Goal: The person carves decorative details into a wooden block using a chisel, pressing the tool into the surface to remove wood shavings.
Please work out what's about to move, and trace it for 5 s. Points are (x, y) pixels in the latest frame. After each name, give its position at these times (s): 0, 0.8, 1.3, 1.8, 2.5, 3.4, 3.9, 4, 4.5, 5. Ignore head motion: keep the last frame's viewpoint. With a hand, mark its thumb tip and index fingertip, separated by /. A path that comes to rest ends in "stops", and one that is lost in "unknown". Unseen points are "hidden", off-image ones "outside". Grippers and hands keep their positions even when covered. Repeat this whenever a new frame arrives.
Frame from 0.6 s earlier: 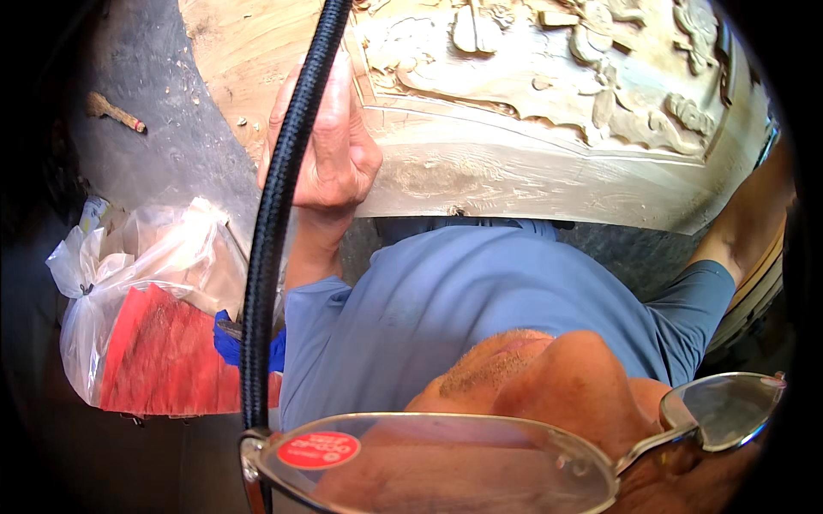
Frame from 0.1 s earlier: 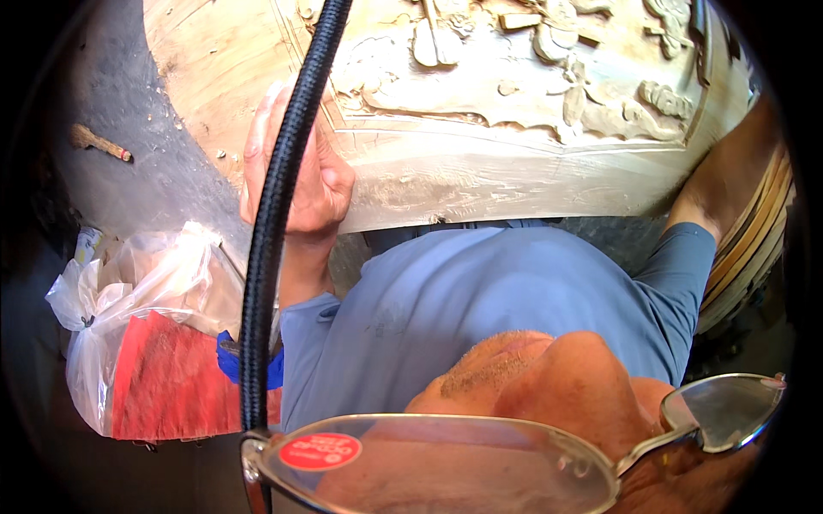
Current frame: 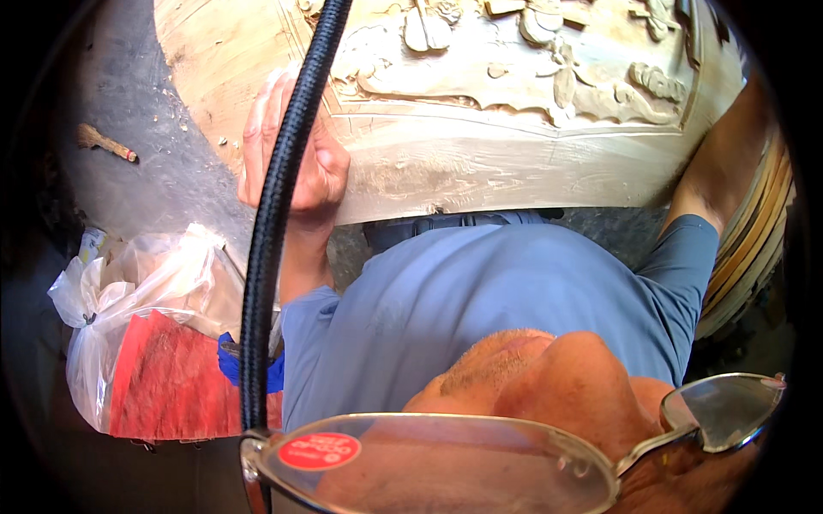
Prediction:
metal carving chisel: hidden (528, 165) (311, 168) (336, 154) (379, 114) (369, 127) (394, 112) (414, 100) (392, 42) (476, 43)
wooden club mallet: hidden hidden hidden hidden (754, 233) (776, 192) (780, 221) (788, 256) hidden hidden
left hand: (299, 93)/(300, 72) (491, 179)/(487, 162) (375, 157)/(348, 128) (388, 143)/(347, 125) (450, 110)/(409, 77) (489, 137)/(419, 77) (466, 118)/(439, 95) (474, 109)/(451, 89) (462, 95)/(438, 52) (487, 103)/(496, 74)

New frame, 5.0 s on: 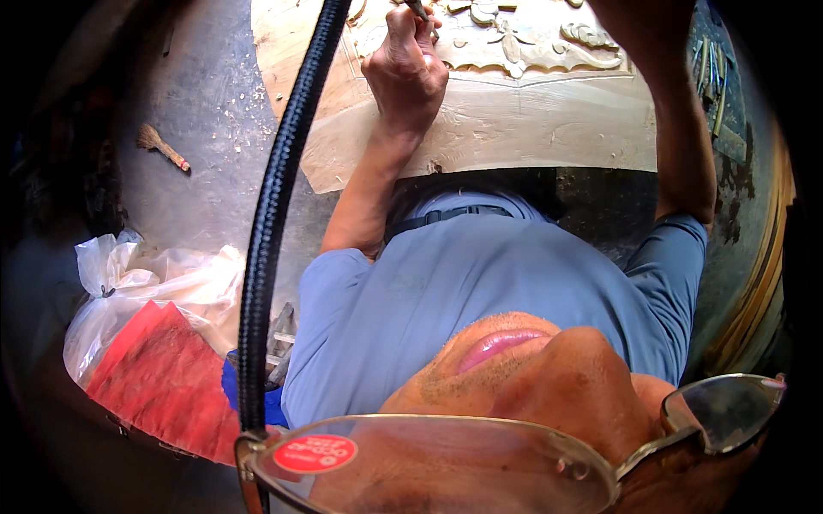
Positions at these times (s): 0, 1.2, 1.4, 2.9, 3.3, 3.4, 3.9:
metal carving chisel: (415, 6) hidden hidden (430, 71) (432, 79) (440, 83) hidden
left hand: (426, 24)/(424, 13) (420, 34)/(408, 23) (424, 37)/(412, 23) (456, 81)/(449, 64) (455, 87)/(454, 79) (461, 92)/(462, 85) (472, 103)/(473, 91)

